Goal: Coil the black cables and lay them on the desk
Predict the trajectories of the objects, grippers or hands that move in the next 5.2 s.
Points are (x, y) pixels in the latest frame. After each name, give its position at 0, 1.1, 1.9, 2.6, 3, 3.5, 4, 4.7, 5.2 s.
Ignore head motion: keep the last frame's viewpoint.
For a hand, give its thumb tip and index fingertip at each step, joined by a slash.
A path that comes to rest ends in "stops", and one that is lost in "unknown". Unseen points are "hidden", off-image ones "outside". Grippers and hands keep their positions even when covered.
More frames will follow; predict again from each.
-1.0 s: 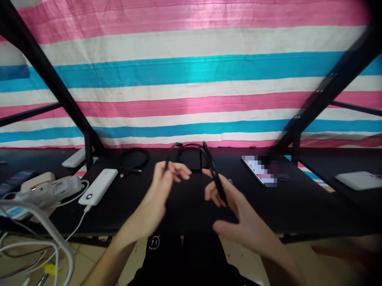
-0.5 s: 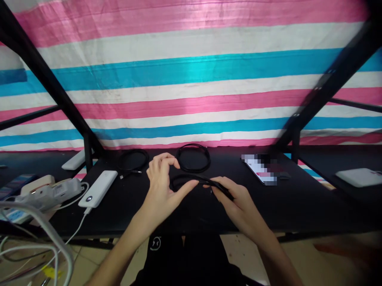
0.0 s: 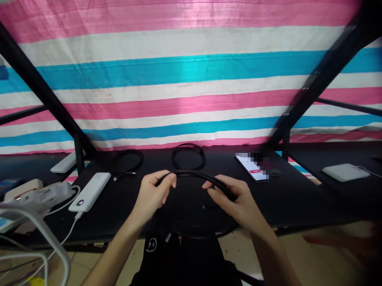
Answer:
black cable: (194, 199) (187, 192) (204, 214) (183, 202) (182, 172) (189, 150) (188, 161) (189, 154) (189, 152)
left hand: (175, 172)/(172, 187) (170, 176)/(171, 176) (177, 183)/(168, 202) (149, 179)/(139, 201) (157, 163)/(160, 170) (173, 141)/(175, 150) (168, 160)/(171, 157) (172, 153)/(169, 162) (175, 149)/(175, 149)
right hand: (208, 187)/(204, 189) (205, 175)/(199, 181) (215, 216)/(194, 185) (206, 182)/(218, 207) (203, 157)/(209, 170) (203, 144)/(202, 146) (203, 148)/(198, 148) (205, 147)/(205, 149) (205, 150)/(204, 149)

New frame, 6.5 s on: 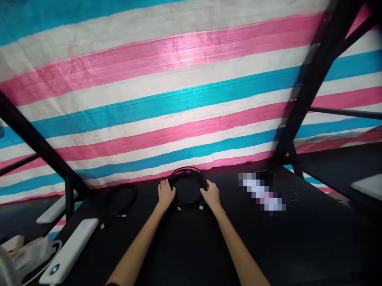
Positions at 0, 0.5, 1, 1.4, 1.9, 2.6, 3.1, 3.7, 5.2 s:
black cable: (119, 200) (119, 200) (119, 200) (119, 200) (119, 200) (119, 202) (124, 195) (144, 267) (141, 219)
left hand: (172, 187)/(169, 178) (172, 181)/(169, 178) (168, 177)/(168, 172) (169, 178)/(168, 171) (170, 177)/(167, 174) (148, 184)/(142, 180) (99, 198)/(112, 203) outside outside
right hand: (203, 188)/(202, 180) (202, 183)/(201, 174) (201, 182)/(200, 174) (202, 185)/(204, 172) (195, 187)/(201, 174) (201, 183)/(203, 176) (192, 182)/(194, 176) (172, 271)/(178, 254) unknown

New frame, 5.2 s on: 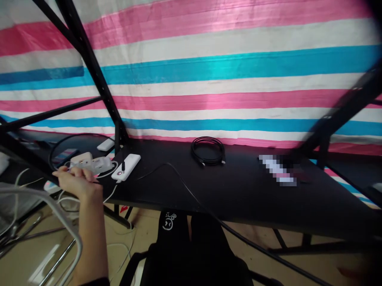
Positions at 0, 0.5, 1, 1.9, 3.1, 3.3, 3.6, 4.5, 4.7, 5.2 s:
black cable: (170, 165) (179, 171) (186, 171) (214, 126) (185, 141) (189, 139) (204, 144) (211, 170) (211, 174) (212, 173)
left hand: (57, 172)/(67, 169) (86, 160)/(92, 162) (138, 141)/(146, 138) (180, 119)/(182, 121) (177, 131)/(179, 141) (173, 129)/(176, 140) (187, 152)/(178, 143) (194, 158)/(193, 173) (195, 156)/(192, 173) (198, 157)/(201, 169)

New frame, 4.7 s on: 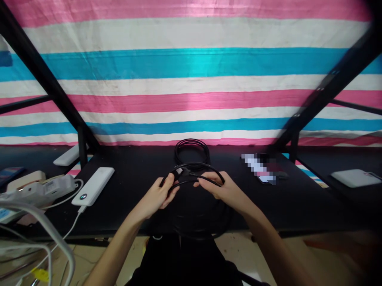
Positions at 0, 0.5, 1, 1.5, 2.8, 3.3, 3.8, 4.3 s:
black cable: (196, 197) (196, 197) (193, 205) (197, 201) (192, 196) (188, 170) (195, 170) (198, 169)
left hand: (176, 173)/(174, 193) (179, 174)/(184, 187) (184, 177)/(182, 192) (196, 180)/(195, 182) (179, 177)/(161, 202) (164, 169)/(145, 189) (172, 173)/(160, 190) (190, 172)/(186, 170)
right hand: (197, 178)/(194, 186) (203, 173)/(196, 178) (198, 181)/(191, 177) (201, 175)/(195, 178) (199, 187)/(194, 191) (212, 173)/(225, 198) (223, 169)/(234, 193) (221, 166)/(228, 179)

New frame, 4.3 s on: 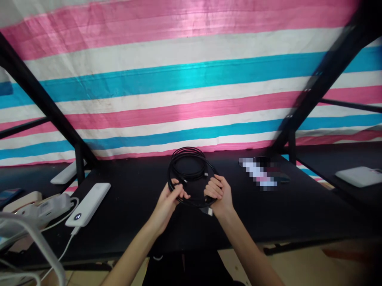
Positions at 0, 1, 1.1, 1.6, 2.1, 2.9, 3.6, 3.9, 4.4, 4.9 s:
black cable: (190, 164) (190, 164) (190, 164) (190, 164) (190, 164) (190, 164) (188, 164) (178, 168) (132, 169) (132, 172)
black cable: (190, 166) (190, 166) (190, 166) (190, 166) (190, 166) (190, 166) (189, 166) (178, 170) (132, 171) (132, 173)
black cable: (191, 180) (189, 162) (189, 163) (188, 163) (188, 163) (188, 163) (187, 163) (177, 168) (131, 168) (131, 170)
left hand: (182, 184)/(179, 182) (175, 164)/(169, 160) (172, 164)/(167, 162) (167, 177)/(166, 178) (171, 178)/(169, 180) (171, 177)/(170, 177) (203, 174)/(200, 169) (185, 183)/(182, 179) (137, 183)/(137, 179) (137, 176)/(135, 179)
right hand: (215, 175)/(223, 188) (206, 160)/(206, 156) (210, 160)/(210, 156) (213, 171)/(212, 171) (211, 171)/(210, 171) stops

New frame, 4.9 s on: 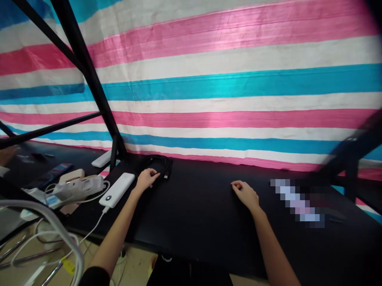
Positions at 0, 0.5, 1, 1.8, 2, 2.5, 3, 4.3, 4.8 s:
black cable: (154, 167) (155, 164) (141, 151) (194, 183) (194, 176) (190, 177) (180, 179) (192, 188) (222, 208)
left hand: (159, 173)/(157, 176) (162, 170)/(159, 173) (126, 153)/(130, 161) (170, 172)/(173, 178) (161, 173)/(161, 179) (150, 188)/(159, 194) (119, 199)/(118, 217) unknown
right hand: (234, 186)/(232, 185) (235, 186)/(232, 185) (234, 186)/(232, 185) (221, 179)/(218, 180) (227, 174)/(221, 178) (223, 178)/(219, 179) (226, 179)/(223, 179) (343, 221)/(328, 220) unknown

